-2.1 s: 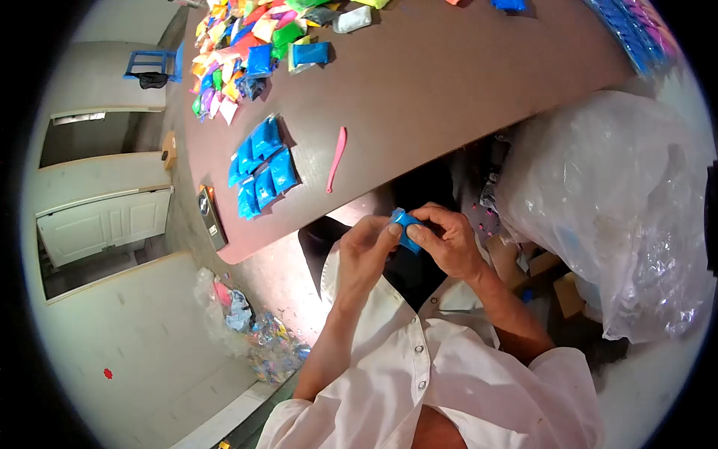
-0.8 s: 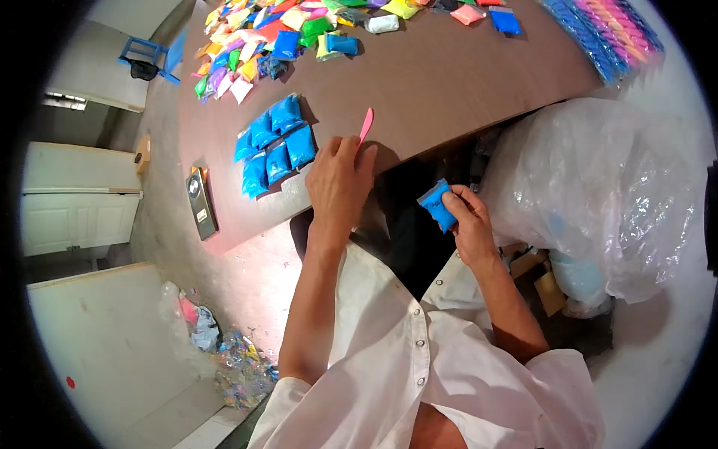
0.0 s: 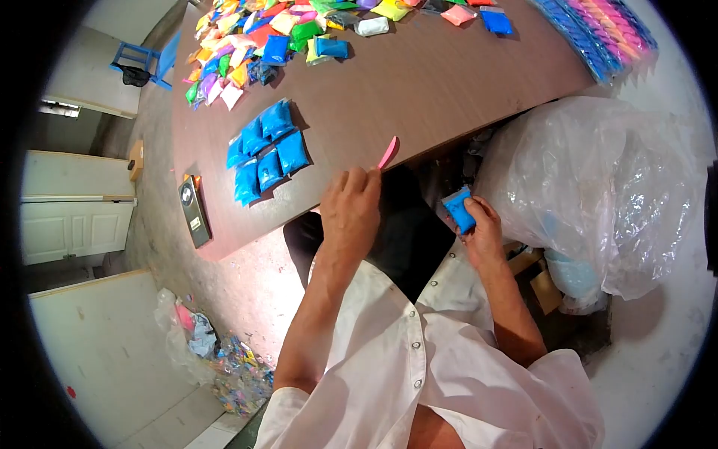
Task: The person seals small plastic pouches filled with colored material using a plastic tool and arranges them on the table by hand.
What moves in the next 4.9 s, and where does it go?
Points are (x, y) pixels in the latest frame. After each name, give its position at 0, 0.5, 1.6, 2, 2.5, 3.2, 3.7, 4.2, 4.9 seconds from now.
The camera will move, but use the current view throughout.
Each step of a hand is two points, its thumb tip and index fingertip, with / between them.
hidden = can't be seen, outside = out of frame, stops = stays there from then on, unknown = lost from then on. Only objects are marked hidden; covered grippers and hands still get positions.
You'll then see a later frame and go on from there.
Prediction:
blue clay pouch: (460, 210) (472, 211) (472, 230) (464, 221) (465, 224) (458, 221) (460, 211) stops
pink plastic tool: (386, 158) (431, 186) (444, 205) (437, 202) (455, 223) (459, 234) (456, 217) (462, 230) (461, 240)
left hand: (370, 187)/(375, 172) (419, 201)/(414, 201) (434, 220)/(432, 213) (427, 213)/(427, 209) (453, 232)/(448, 226) (453, 235)/(446, 240) (450, 216)/(444, 223) (459, 233)/(450, 237) (457, 239)/(449, 244)
right hand: (468, 199)/(463, 197) (481, 199)/(474, 198) (477, 215)/(466, 211) (477, 209)/(465, 207) (477, 203)/(460, 208) (471, 203)/(453, 208) (474, 193)/(459, 206) stops

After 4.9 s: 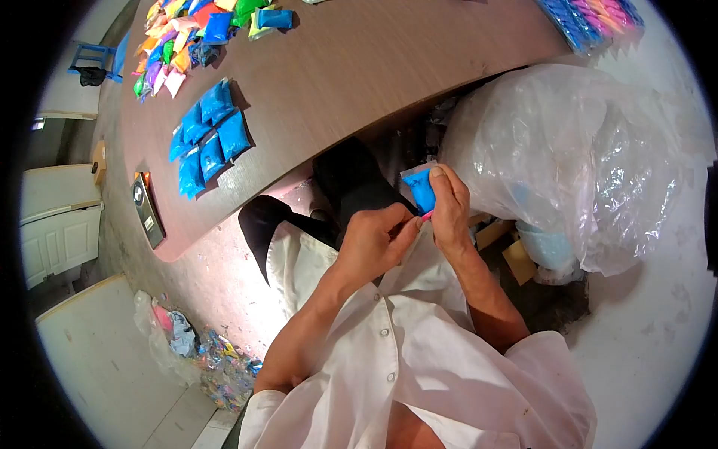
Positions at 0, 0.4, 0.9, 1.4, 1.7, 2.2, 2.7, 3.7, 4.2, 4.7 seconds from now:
blue clay pouch: (421, 187) (418, 188) (429, 186) (420, 199) (419, 194) (423, 193) (427, 189) (440, 201) (435, 207) (380, 183)
pink plastic tool: (423, 218) (423, 216) (421, 216) (410, 186) (425, 210) (425, 214) (428, 207) (432, 196) (429, 193) (372, 164)
left hand: (417, 219)/(409, 223) (418, 220)/(408, 225) (412, 220)/(404, 225) (398, 190)/(390, 192) (417, 212)/(409, 216) (416, 219)/(409, 221) (421, 219)/(414, 220) (422, 201)/(419, 198) (412, 190)/(407, 172) (367, 173)/(366, 171)
right hand: (436, 169)/(422, 183) (433, 169)/(419, 183) (435, 165)/(422, 174) (421, 178)/(413, 190) (424, 174)/(414, 183) (430, 173)/(419, 180) (434, 168)/(423, 183) (437, 176)/(429, 182) (434, 182)/(418, 183) (400, 193)/(400, 182)

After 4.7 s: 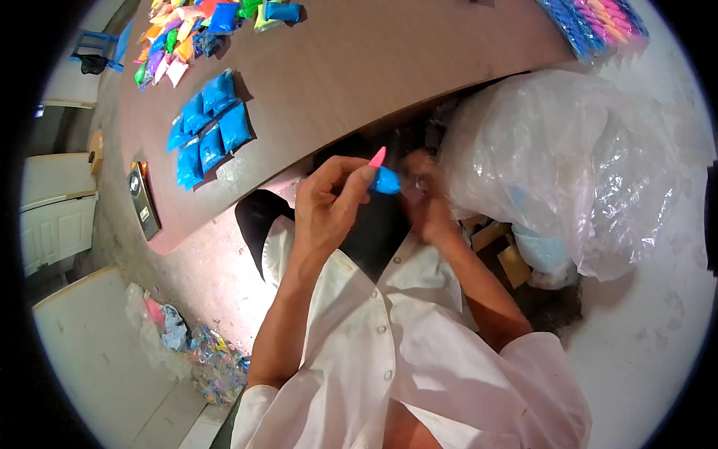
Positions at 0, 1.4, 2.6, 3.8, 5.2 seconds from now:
blue clay pouch: (384, 181) (371, 196) (386, 191) (377, 201) (368, 215)
pink plastic tool: (376, 161) (356, 211) (382, 196) (377, 211) (352, 210)
left hand: (371, 169)/(370, 167) (351, 222)/(348, 221) (375, 205)/(367, 202) (362, 218)/(356, 216) (344, 218)/(337, 219)
right hand: (400, 192)/(400, 181) (380, 201)/(369, 182) (406, 184)/(386, 181) (388, 196)/(368, 192) (371, 206)/(359, 194)

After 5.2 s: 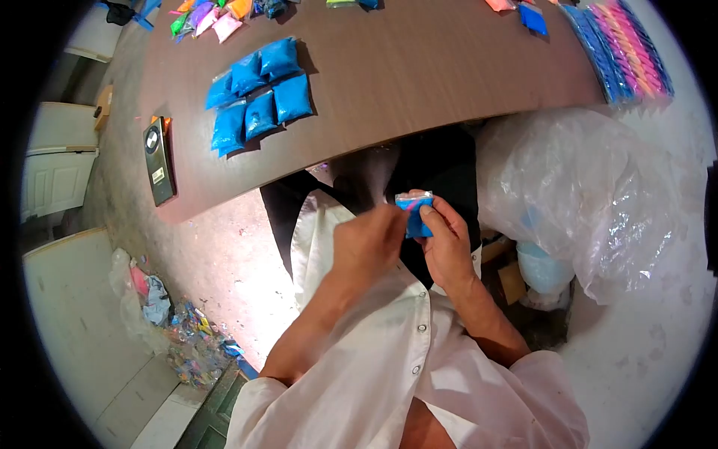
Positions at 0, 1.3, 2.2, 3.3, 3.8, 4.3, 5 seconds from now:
blue clay pouch: (416, 214) (273, 116) (252, 111) stops
pink plastic tool: (411, 208) (196, 156) (195, 157) (199, 158) (198, 158) (197, 158) (260, 159)
blue clay pouch: (368, 3) (368, 3) (368, 3) (368, 3) (368, 3) (393, 9) (423, 155)
left hand: (400, 214)/(394, 214) (196, 163)/(199, 169) (196, 164)/(198, 169) (198, 167)/(201, 168) (196, 164)/(200, 168) (198, 164)/(201, 168) (253, 169)/(257, 171)
right hand: (425, 207)/(412, 193) (259, 105)/(278, 90) (252, 129)/(239, 110) (372, 96)/(371, 88) (369, 26)/(369, 4) (393, 16)/(402, 25) (437, 157)/(433, 144)

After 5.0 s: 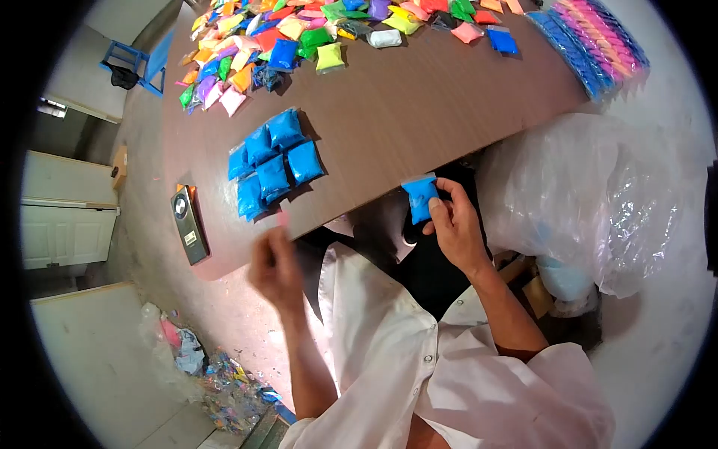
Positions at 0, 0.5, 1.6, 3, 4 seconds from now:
pink plastic tool: (283, 221) (409, 191) (404, 151) (440, 154) (435, 144)
blue clay pouch: (422, 198) (416, 186) (420, 185) (451, 168) (445, 164)
left hand: (278, 231)/(282, 232) (408, 194)/(401, 194) (405, 151)/(396, 155) (428, 157)/(422, 155) (433, 145)/(424, 145)
right hand: (433, 199)/(429, 187) (424, 190)/(427, 179) (430, 185)/(428, 195) (460, 163)/(452, 171) (453, 167)/(445, 173)

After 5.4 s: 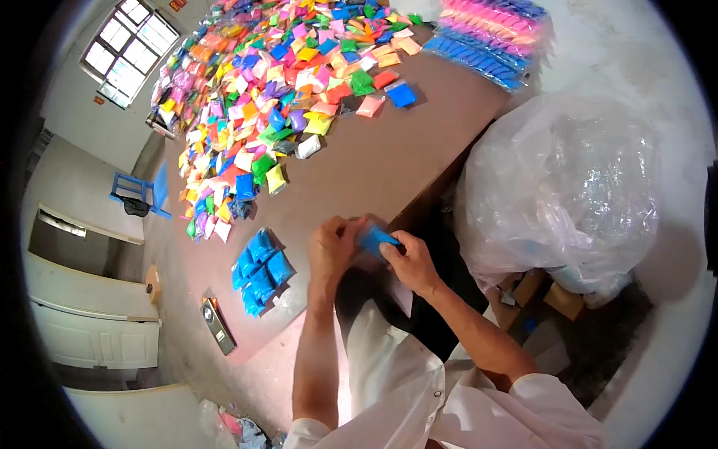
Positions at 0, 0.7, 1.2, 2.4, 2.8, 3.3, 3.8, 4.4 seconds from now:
pink plastic tool: (360, 221) (316, 203) stops
blue clay pouch: (377, 239) (376, 288) (380, 307) (400, 304) (403, 303) (396, 312) (394, 318) (390, 307)
left hand: (354, 223)/(351, 228) (365, 279)/(371, 286) (381, 306)/(389, 304) (400, 307)/(402, 316) (406, 309)/(402, 319) (390, 303)/(387, 317) (387, 304)/(386, 315) (381, 301)/(382, 312)
right hand: (382, 246)/(385, 245) (382, 283)/(378, 276) (379, 291)/(378, 295) (397, 300)/(394, 300) (403, 296)/(397, 300) (396, 301)/(394, 305) (392, 305)/(392, 307) (392, 306)/(393, 309)

